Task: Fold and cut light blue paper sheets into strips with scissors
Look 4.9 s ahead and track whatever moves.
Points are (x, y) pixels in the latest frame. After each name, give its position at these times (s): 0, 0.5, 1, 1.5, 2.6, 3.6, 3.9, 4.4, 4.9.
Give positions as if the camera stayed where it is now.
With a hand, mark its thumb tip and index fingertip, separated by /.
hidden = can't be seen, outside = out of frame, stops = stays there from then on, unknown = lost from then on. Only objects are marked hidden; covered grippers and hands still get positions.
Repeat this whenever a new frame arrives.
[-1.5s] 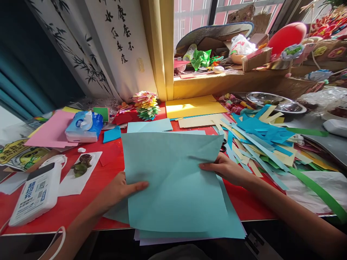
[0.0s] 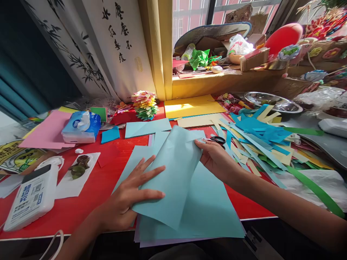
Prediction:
light blue paper sheet: (171, 176) (188, 198) (180, 199) (182, 203) (177, 152) (182, 138) (181, 137) (183, 137) (185, 137)
left hand: (157, 205)/(166, 201) (177, 143)/(177, 142) (180, 146)/(177, 149) (176, 144)/(175, 146) (149, 126)/(150, 129) (153, 128)/(150, 118) (153, 128)/(152, 124) (154, 130)/(152, 126) (155, 130)/(154, 127)
right hand: (194, 139)/(192, 142) (178, 145)/(178, 148) (184, 146)/(180, 154) (175, 155)/(188, 162) (191, 150)/(188, 142) (209, 123)/(211, 132) (207, 125)/(206, 127) (211, 121)/(215, 132) (215, 118)/(222, 132)

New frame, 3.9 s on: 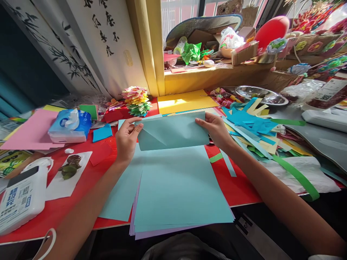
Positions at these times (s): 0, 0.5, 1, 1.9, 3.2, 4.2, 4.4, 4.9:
light blue paper sheet: (173, 131) (174, 132) (176, 132) (177, 132) (173, 161) (175, 161) (172, 161) (173, 163)
left hand: (144, 124)/(143, 120) (145, 126)/(143, 122) (146, 126)/(145, 123) (148, 128)/(147, 126) (147, 158)/(159, 150) (162, 158)/(170, 156) (185, 179)/(194, 170) (144, 194)/(157, 183)
right hand: (198, 119)/(197, 121) (201, 115)/(206, 126) (205, 112)/(212, 125) (207, 111)/(213, 123) (196, 145)/(189, 139) (190, 169)/(181, 151) stops

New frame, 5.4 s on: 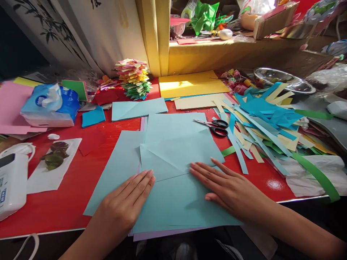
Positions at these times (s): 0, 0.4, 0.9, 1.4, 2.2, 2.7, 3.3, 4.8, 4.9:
light blue paper sheet: (179, 157) (180, 157) (185, 155) (186, 154) (189, 183) (196, 182) (199, 184) (142, 94) (158, 141)
left hand: (135, 193)/(156, 181) (124, 203)/(144, 187) (153, 187)/(175, 175) (168, 185)/(166, 178) (217, 152)/(209, 152) (189, 122)/(189, 126) (190, 123)/(187, 130) (95, 42)/(98, 45) (136, 71)/(136, 77)
right hand: (202, 196)/(190, 170) (220, 188)/(208, 165) (228, 184)/(214, 163) (238, 174)/(225, 157) (211, 130)/(211, 140) (186, 127)/(185, 128) (190, 126)/(189, 133) (197, 122)/(193, 124) (199, 117)/(192, 123)

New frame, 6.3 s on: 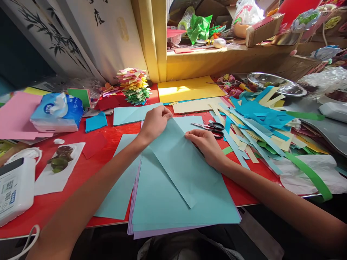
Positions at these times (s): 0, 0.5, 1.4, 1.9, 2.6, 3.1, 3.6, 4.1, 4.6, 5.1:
light blue paper sheet: (180, 160) (166, 142) (165, 181) (198, 185) (200, 184) (201, 188) (194, 186) (179, 159) (150, 130) hidden
left hand: (172, 115)/(171, 119) (151, 101)/(152, 104) (153, 96)/(153, 98) (187, 128)/(183, 132) (185, 129)/(185, 133) (183, 131)/(184, 135) (176, 134)/(180, 133) (162, 116)/(166, 113) (122, 87)/(122, 85) unknown
right hand: (188, 136)/(185, 140) (187, 137)/(184, 142) (191, 126)/(187, 129) (186, 133)/(184, 138) (188, 132)/(183, 137) (188, 135)/(182, 138) (188, 137)/(183, 141) (187, 138)/(183, 143) (185, 140)/(183, 144) (192, 125)/(185, 131)

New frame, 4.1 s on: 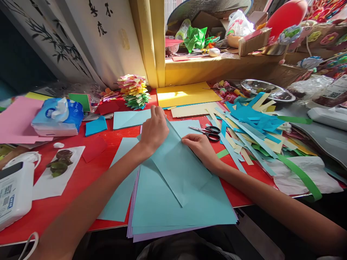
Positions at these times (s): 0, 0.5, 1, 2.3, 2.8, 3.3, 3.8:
light blue paper sheet: (178, 162) (150, 134) hidden (181, 162) (152, 132) (173, 156) (197, 184)
left hand: (161, 120)/(165, 117) (123, 93)/(124, 91) unknown
right hand: (185, 141)/(181, 145) (183, 143)/(181, 147) (189, 129)/(184, 134) (185, 138)/(185, 142) (184, 139)/(185, 144) (190, 130)/(185, 134) (186, 134)/(184, 139)

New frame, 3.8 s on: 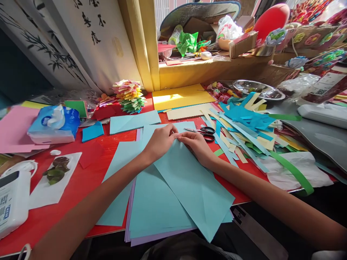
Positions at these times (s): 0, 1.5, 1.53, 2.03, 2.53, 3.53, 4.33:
light blue paper sheet: (192, 185) (136, 158) (141, 166) (194, 184) (172, 160) (138, 134) (187, 187)
left hand: (179, 133)/(179, 137) (109, 86)/(111, 85) (124, 94)/(126, 95) (176, 134)/(175, 139) (161, 117)/(161, 122) (124, 79)/(124, 81) (176, 134)/(175, 139)
right hand: (180, 137)/(179, 141) (181, 133)/(177, 137) (182, 132)/(177, 137) (179, 137)/(177, 142) (179, 139)/(179, 143) (185, 131)/(180, 136) (178, 139)/(178, 145)

